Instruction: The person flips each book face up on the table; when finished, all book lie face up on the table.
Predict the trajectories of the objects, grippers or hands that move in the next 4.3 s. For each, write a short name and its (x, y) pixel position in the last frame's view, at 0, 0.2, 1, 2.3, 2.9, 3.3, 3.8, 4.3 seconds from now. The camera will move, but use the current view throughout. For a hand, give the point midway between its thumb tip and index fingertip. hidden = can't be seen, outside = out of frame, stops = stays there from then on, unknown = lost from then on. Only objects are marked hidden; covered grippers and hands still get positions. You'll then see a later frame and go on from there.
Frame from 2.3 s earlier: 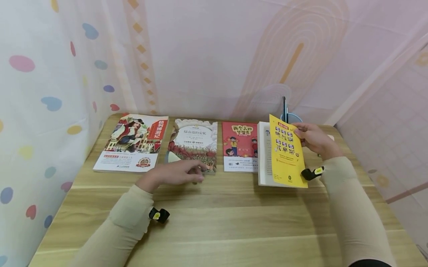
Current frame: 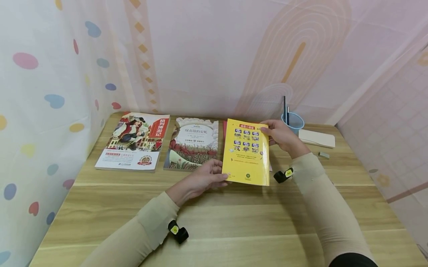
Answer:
yellow paperback book: (246, 152) (246, 151) (244, 149) (240, 139) (236, 134) (237, 132) (239, 139) (241, 145)
left hand: (217, 170) (216, 168) (210, 156) (203, 148) (198, 144) (197, 145) (205, 150) (207, 157)
right hand: (249, 127) (250, 125) (255, 123) (257, 125) (255, 123) stops

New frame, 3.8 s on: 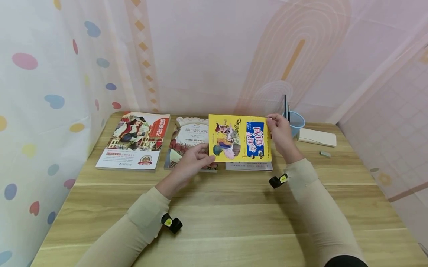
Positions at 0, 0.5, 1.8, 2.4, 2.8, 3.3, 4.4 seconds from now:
yellow paperback book: (239, 139) (242, 144) (247, 165) (235, 143) (238, 145) (243, 151) (255, 170)
left hand: (205, 150) (208, 157) (208, 159) (199, 148) (204, 153) (212, 168) (225, 190)
right hand: (257, 118) (256, 120) (244, 127) (252, 129) (253, 127) (255, 127) (260, 141)

